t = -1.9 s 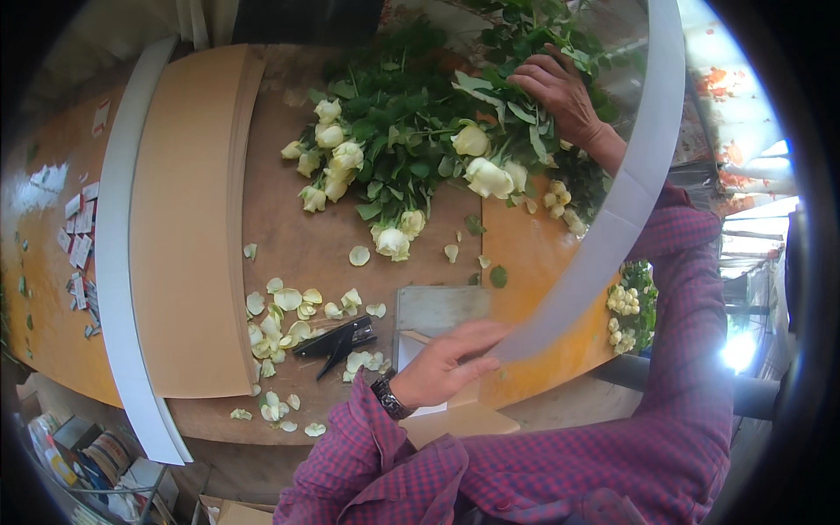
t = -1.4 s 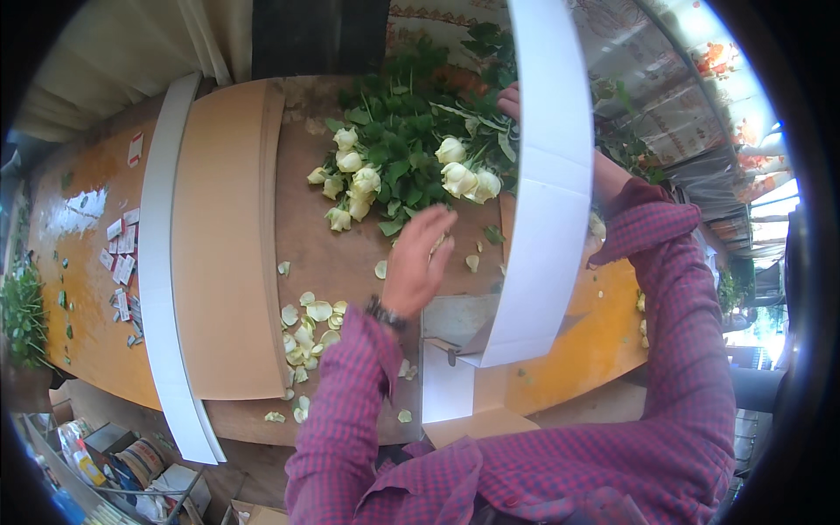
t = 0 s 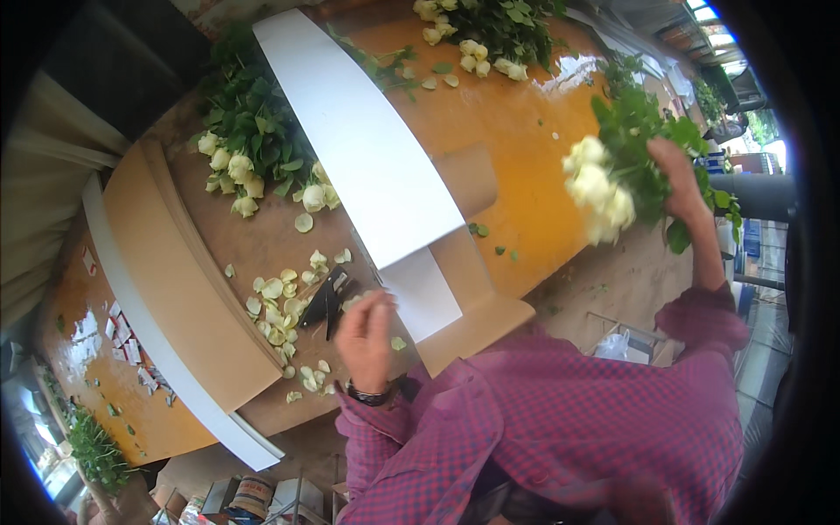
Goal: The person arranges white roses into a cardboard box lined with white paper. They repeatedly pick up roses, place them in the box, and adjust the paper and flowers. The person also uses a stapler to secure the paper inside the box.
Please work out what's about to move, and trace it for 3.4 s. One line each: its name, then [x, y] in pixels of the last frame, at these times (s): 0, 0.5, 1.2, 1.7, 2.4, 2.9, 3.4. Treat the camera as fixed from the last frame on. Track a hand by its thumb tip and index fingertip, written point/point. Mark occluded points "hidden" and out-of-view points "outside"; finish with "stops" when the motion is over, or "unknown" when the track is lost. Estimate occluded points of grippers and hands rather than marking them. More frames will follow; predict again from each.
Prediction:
bunch of white roses: [627, 171] [461, 270] [463, 268] [466, 255] [471, 253] [477, 253] [482, 251]
left hand: [382, 305]/[382, 290] [422, 347]/[417, 345] [426, 326]/[397, 296] [429, 312]/[400, 284] [431, 318]/[421, 292] [418, 288]/[401, 268] [439, 325]/[432, 295]
right hand: [651, 172]/[645, 137] [487, 290]/[464, 262] [455, 253]/[441, 233] [444, 275]/[436, 270] [438, 258]/[429, 246] [466, 271]/[444, 232] [474, 247]/[465, 232]

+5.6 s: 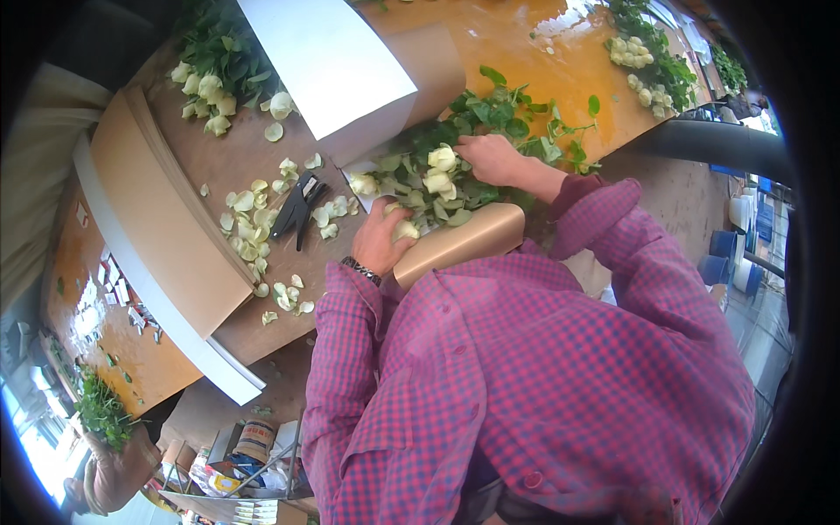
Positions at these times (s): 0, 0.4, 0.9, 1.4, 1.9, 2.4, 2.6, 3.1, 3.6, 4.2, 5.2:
bunch of white roses: [462, 157] [471, 150] [483, 156] [464, 163] [469, 154] [463, 150] [448, 155] [457, 156] [460, 155] [456, 151] [464, 159]
left hand: [411, 241]/[410, 213] [417, 239]/[409, 214] [393, 216]/[396, 194] [400, 224]/[399, 207] [409, 232]/[406, 203] [407, 232]/[411, 210] [409, 235]/[410, 211] [405, 229]/[398, 209] [407, 215]/[378, 185] [406, 218]/[396, 190] [408, 215]/[383, 184]
right hand: [478, 165]/[457, 154] [489, 151]/[472, 142] [527, 151]/[510, 139] [489, 192]/[477, 171] [497, 176]/[483, 162] [455, 154]/[442, 133] [425, 180]/[415, 167] [431, 185]/[413, 168] [427, 176]/[409, 169] [423, 187]/[410, 185] [440, 166]/[429, 165]

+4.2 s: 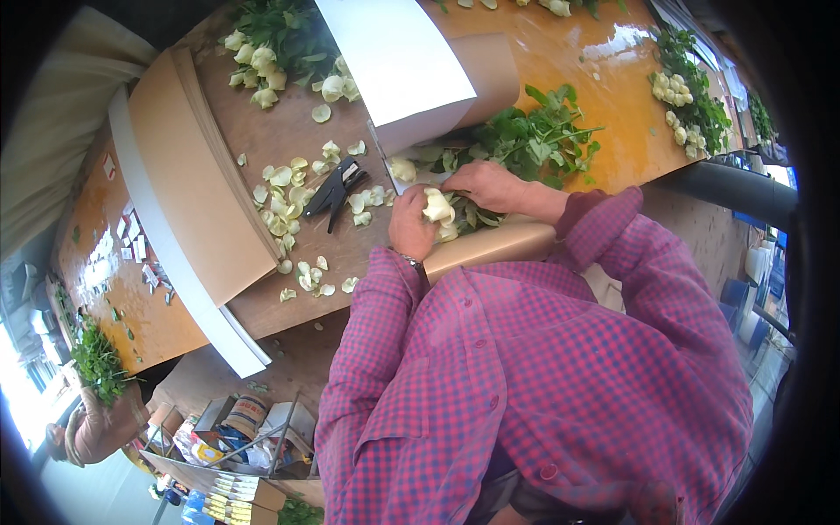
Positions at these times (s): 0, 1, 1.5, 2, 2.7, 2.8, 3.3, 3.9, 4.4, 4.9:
left hand: [439, 218]/[433, 189] [442, 215]/[422, 181] [442, 196]/[431, 169] [443, 197]/[421, 172] [438, 203]/[409, 182] [440, 202]/[410, 181] [386, 190]/[376, 174] [407, 184]/[401, 173] [388, 182]/[386, 172] [409, 174]/[406, 159]
right hand: [460, 190]/[448, 187] [478, 172]/[468, 170] [477, 161]/[467, 156] [457, 156]/[442, 150] [449, 171]/[434, 147] [448, 174]/[432, 151] [452, 178]/[437, 161] [444, 197]/[442, 190] [445, 197]/[440, 188] [448, 190]/[431, 172]

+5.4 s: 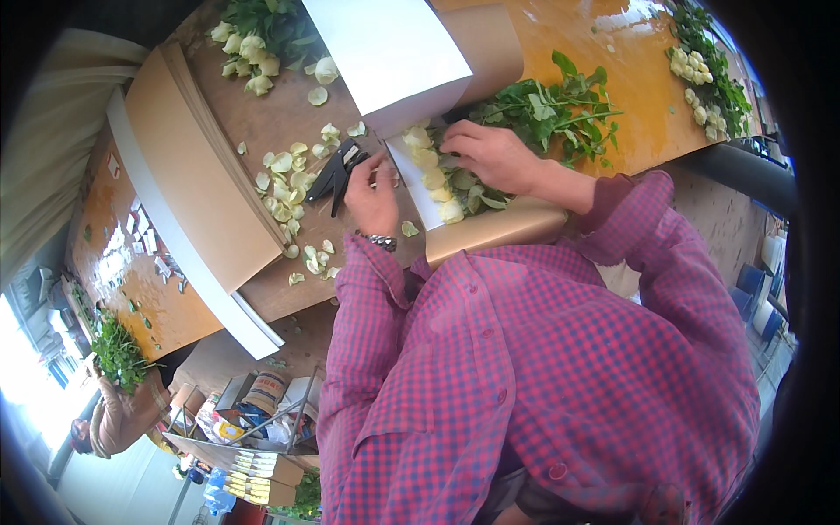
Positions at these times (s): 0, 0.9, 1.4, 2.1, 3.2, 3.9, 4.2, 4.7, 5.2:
long white paper strip: [398, 55] [428, 101] [642, 285] [655, 295] [658, 317] [656, 191] stops
bunch of white roses: [501, 142] [552, 138] [518, 145] stops
black stapler: [336, 173] [336, 173] [336, 173] [339, 165] [397, 238] [411, 235] stops
brown cardboard wrapping sheet: [493, 228] [493, 228] [493, 228] [493, 228] [493, 228] [423, 90] [434, 89] [441, 97] [433, 78]
left hand: [384, 162]/[380, 152] [425, 233]/[428, 210] [424, 228]/[436, 203] [352, 186]/[320, 173] [396, 249]/[395, 219] [404, 245]/[397, 229] [409, 250]/[396, 221] [412, 250]/[400, 220] [418, 253]/[404, 221]
right hand: [461, 158]/[450, 147] [499, 143]/[472, 137] [470, 187]/[462, 170] [465, 207]/[442, 174] [469, 217]/[434, 174] [438, 168]/[377, 154] [444, 140]/[398, 119] [442, 111]/[418, 103] [320, 4]/outside

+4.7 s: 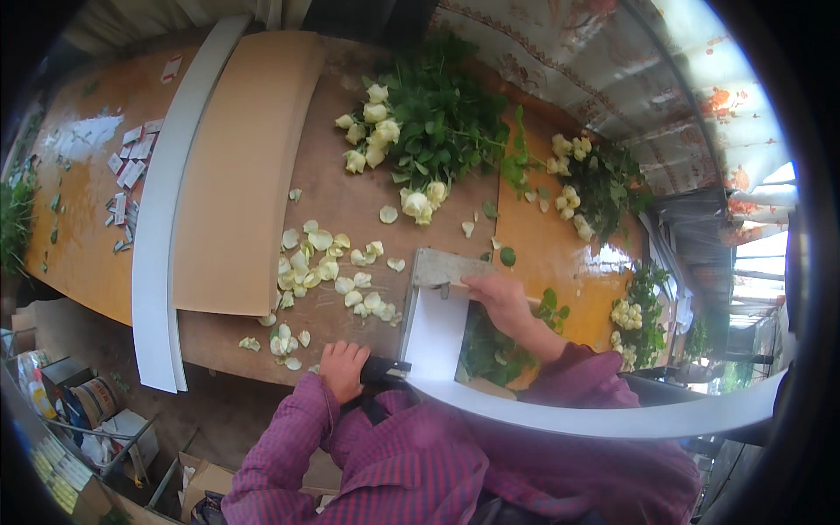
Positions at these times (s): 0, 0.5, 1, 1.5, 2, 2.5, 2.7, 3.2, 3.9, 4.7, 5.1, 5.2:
long white paper strip: [577, 421] [577, 421] [577, 421] [577, 421] [577, 421] [577, 421] [577, 421] [577, 421] [570, 501] [539, 498] stops
bunch of white roses: [420, 115] [420, 115] [415, 102] [435, 88] [424, 112] [511, 81] [561, 83] [732, 175] [611, 395] [490, 336] [477, 338] [477, 337]
left hand: [360, 379]/[368, 351] [366, 385]/[372, 354] [369, 390]/[376, 357] [371, 389]/[375, 356] [439, 251]/[444, 219] [442, 226]/[453, 198] [437, 225]/[450, 197] [446, 210]/[459, 184] outside/[541, 488] [430, 381]/[435, 371] [412, 364]/[414, 352] [409, 368]/[410, 356]
right hand: [474, 295]/[466, 280] [445, 148]/[430, 98] [441, 112]/[415, 89] [460, 101]/[443, 80] [438, 121]/[419, 98] [508, 98]/[515, 67] [574, 97]/[583, 73] [701, 205]/[708, 177] [604, 385]/[596, 376] [480, 349]/[483, 337] [458, 363]/[451, 346] [455, 363]/[448, 343]

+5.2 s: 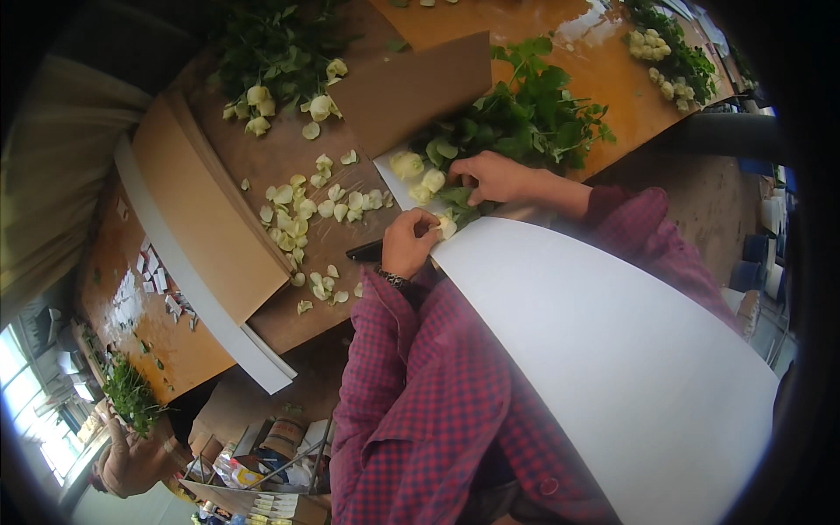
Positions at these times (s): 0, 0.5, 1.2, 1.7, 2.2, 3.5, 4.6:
left hand: [436, 233]/[431, 222] [440, 233]/[428, 211] [422, 212]/[433, 192] [432, 224]/[441, 205] [435, 222]/[442, 204] [436, 220]/[442, 203] [427, 206]/[404, 180]
right hand: [476, 199]/[457, 185] [483, 178]/[463, 172] [484, 211]/[466, 207] [466, 170]/[455, 167] [464, 152]/[440, 145] [475, 124]/[457, 121] [458, 184]/[449, 182]

